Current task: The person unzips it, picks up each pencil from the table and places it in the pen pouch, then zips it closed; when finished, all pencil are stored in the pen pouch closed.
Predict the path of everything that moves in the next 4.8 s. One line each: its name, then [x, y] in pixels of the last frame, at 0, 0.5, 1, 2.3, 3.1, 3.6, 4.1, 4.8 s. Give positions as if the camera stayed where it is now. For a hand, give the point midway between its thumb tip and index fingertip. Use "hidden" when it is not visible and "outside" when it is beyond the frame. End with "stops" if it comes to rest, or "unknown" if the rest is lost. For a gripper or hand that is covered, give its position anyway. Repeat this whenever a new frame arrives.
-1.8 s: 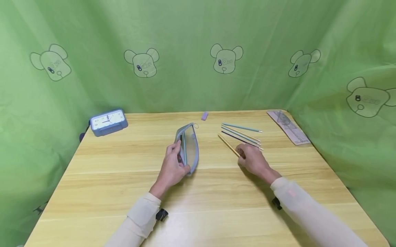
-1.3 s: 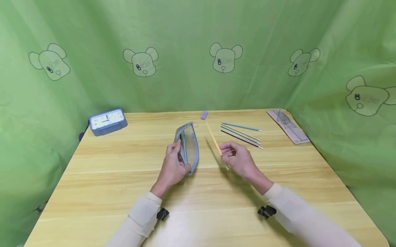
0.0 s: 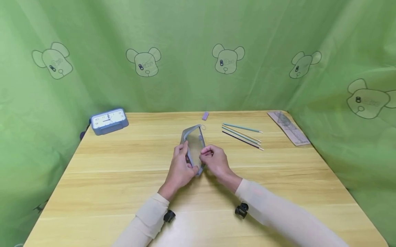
dark pencil: [242, 140] [242, 140] [242, 140] [239, 151] [228, 156] [211, 159] [200, 156] hidden
right hand: [211, 155] [237, 157] [255, 146] [248, 153] [239, 158] [221, 163] [208, 155] [229, 146]

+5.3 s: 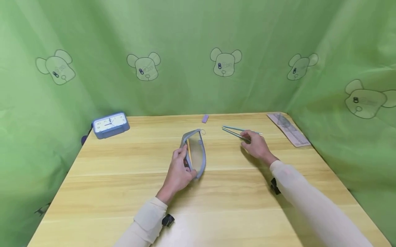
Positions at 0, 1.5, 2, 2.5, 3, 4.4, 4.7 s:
teal pencil: [239, 137] [231, 151] [225, 151] [210, 160] [204, 156] hidden hidden
right hand: [250, 138] [240, 153] [234, 152] [218, 159] [212, 152] [246, 137] [255, 135]

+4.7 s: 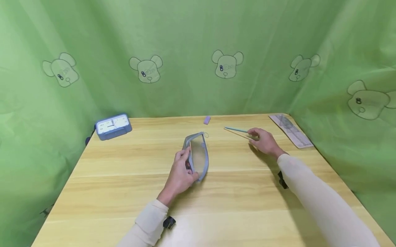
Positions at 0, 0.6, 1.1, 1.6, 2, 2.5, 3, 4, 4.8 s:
pale yellow pencil: [243, 136] [241, 141] [234, 148] [233, 151] [224, 151] [208, 162] [203, 158] hidden hidden
right hand: [257, 137] [252, 141] [247, 151] [244, 152] [235, 155] [220, 164] [213, 158] [256, 131] [250, 134]

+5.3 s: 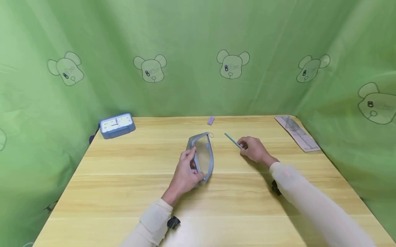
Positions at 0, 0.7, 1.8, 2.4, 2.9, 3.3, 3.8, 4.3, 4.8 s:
gray mesh zipper pen pouch: [201, 156] [200, 154] [209, 156] [211, 167] [198, 162] [199, 160] [195, 162] stops
teal pencil: [239, 146] [228, 160] [208, 161] hidden hidden hidden hidden hidden hidden
left hand: [208, 160] [207, 158] [215, 160] [211, 165] [191, 150] [193, 142] [240, 158] [236, 155] [233, 155]
right hand: [249, 147] [236, 158] [218, 156] [242, 152] [237, 159] [235, 158] [234, 160] stops

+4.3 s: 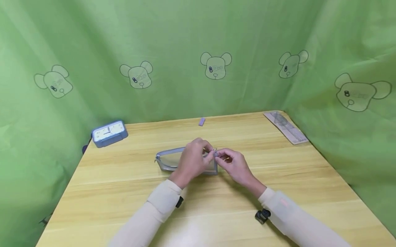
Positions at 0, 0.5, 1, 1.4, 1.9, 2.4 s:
gray mesh zipper pen pouch: [186, 161] [185, 163] [185, 164] [190, 167] [193, 165] [200, 162]
left hand: [223, 152] [220, 152] [217, 158] [210, 162] [198, 164] [175, 160]
right hand: [224, 156] [222, 158] [222, 159] [227, 161] [231, 166] [241, 162]

